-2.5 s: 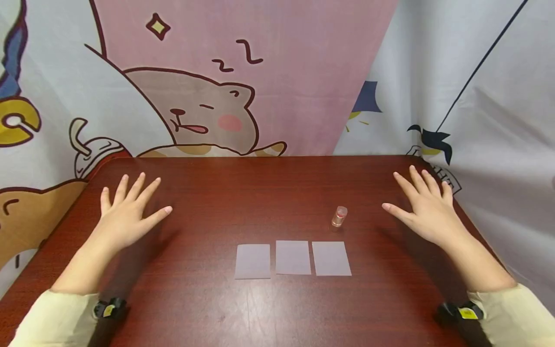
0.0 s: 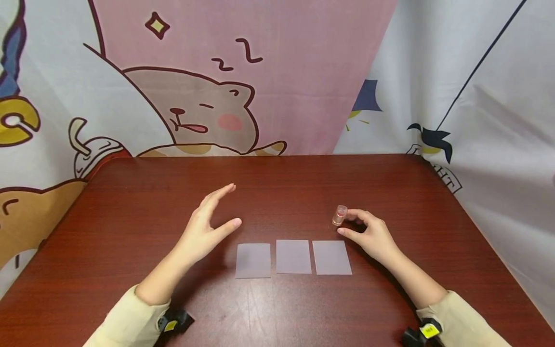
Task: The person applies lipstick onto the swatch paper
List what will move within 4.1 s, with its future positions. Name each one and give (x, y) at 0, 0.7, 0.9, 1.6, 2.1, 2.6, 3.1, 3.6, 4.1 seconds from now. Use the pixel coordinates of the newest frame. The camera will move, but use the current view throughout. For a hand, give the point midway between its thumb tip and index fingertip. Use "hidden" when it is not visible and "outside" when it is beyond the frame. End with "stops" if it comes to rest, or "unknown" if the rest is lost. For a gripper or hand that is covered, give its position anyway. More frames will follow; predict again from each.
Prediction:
red lipstick in gold tube: (338, 219) (338, 218) (337, 218) (332, 220) (325, 221) (312, 219) (302, 219) stops
clear plastic lipstick cap: (341, 212) (340, 211) (340, 211) (332, 210) (322, 211) (309, 208) (297, 208) stops
left hand: (243, 204) (260, 205) (262, 206) (272, 204) (284, 200) (296, 201) (301, 206) (303, 211) (304, 213)
right hand: (348, 224) (343, 227) (343, 227) (338, 226) (331, 228) (319, 225) (309, 225) stops

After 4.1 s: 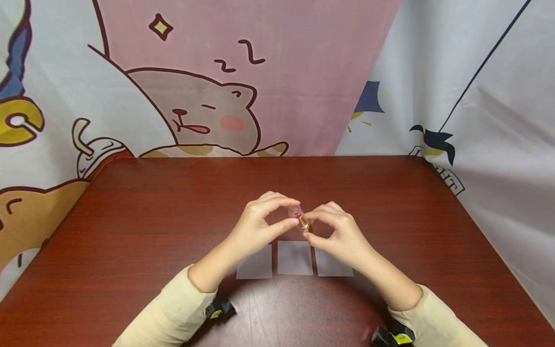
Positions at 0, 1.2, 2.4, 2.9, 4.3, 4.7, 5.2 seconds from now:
clear plastic lipstick cap: (297, 213) (274, 196) (259, 192) (256, 193) (253, 206) (251, 209) (250, 211)
left hand: (306, 214) (279, 191) (264, 187) (262, 189) (262, 202) (260, 204) (259, 206)

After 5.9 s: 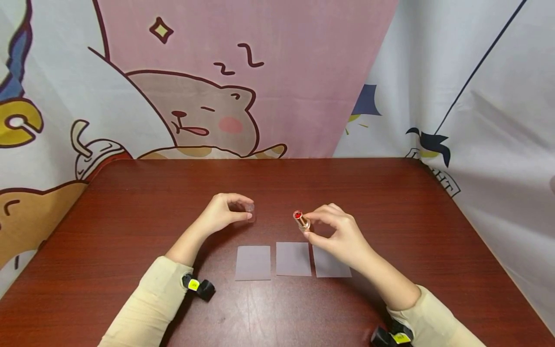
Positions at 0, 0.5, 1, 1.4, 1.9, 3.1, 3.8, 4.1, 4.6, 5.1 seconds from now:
red lipstick in gold tube: (303, 221) (303, 222) (304, 219) (305, 221) (303, 224) (296, 231) (294, 229) (293, 230) (294, 233) (295, 235)
left hand: (258, 210) (258, 204) (263, 201) (272, 204) (287, 215) (300, 230) (299, 229) (300, 230) stops
right hand: (311, 228) (311, 228) (313, 227) (312, 227) (310, 230) (303, 238) (301, 237) (301, 238) stops

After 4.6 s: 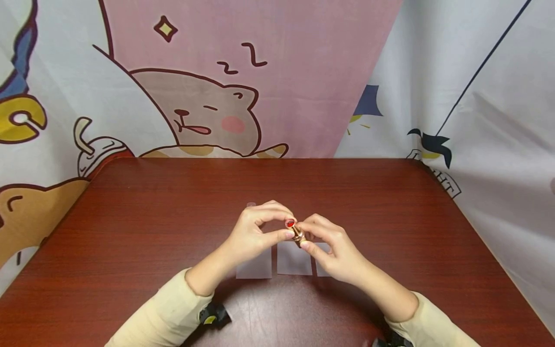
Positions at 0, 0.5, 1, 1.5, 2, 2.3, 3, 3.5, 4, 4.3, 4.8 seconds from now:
red lipstick in gold tube: (296, 231) (297, 234) (295, 230) (296, 228) (296, 228) (296, 228) (297, 229) (298, 229) (297, 227) (299, 224) (301, 221)
left hand: (302, 230) (302, 232) (300, 229) (299, 226) (300, 227) (300, 227) (300, 228) (300, 228) (298, 224) (296, 223) (284, 224)
right hand: (302, 238) (302, 240) (302, 233) (302, 237) (306, 237) (305, 235) (305, 233) (304, 232) (306, 230) (309, 229) (311, 225)

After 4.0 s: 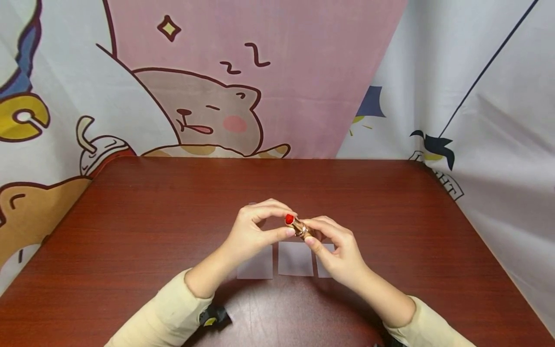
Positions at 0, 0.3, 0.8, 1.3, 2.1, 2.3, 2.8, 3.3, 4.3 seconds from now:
red lipstick in gold tube: (299, 227) (302, 225) (303, 222) (302, 221) (296, 226) (294, 228) (290, 234) (284, 239) (277, 249)
left hand: (301, 225) (298, 224) (286, 225) (270, 234) (264, 252) (259, 256) (259, 261) stops
right hand: (308, 231) (311, 230) (313, 226) (314, 227) (309, 233) (307, 234) (303, 239) (298, 244) (287, 252)

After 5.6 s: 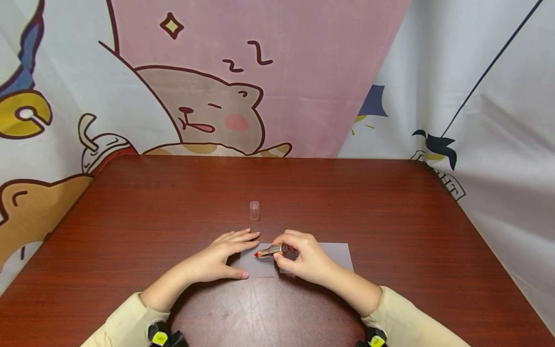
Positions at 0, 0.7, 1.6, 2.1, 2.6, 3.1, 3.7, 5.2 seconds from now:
red lipstick in gold tube: (273, 251) (272, 251) (273, 251) (277, 254) (280, 259) (281, 259) (281, 253) (306, 246)
right hand: (280, 254) (277, 254) (278, 254) (282, 257) (284, 263) (285, 263) (289, 257) (316, 249)

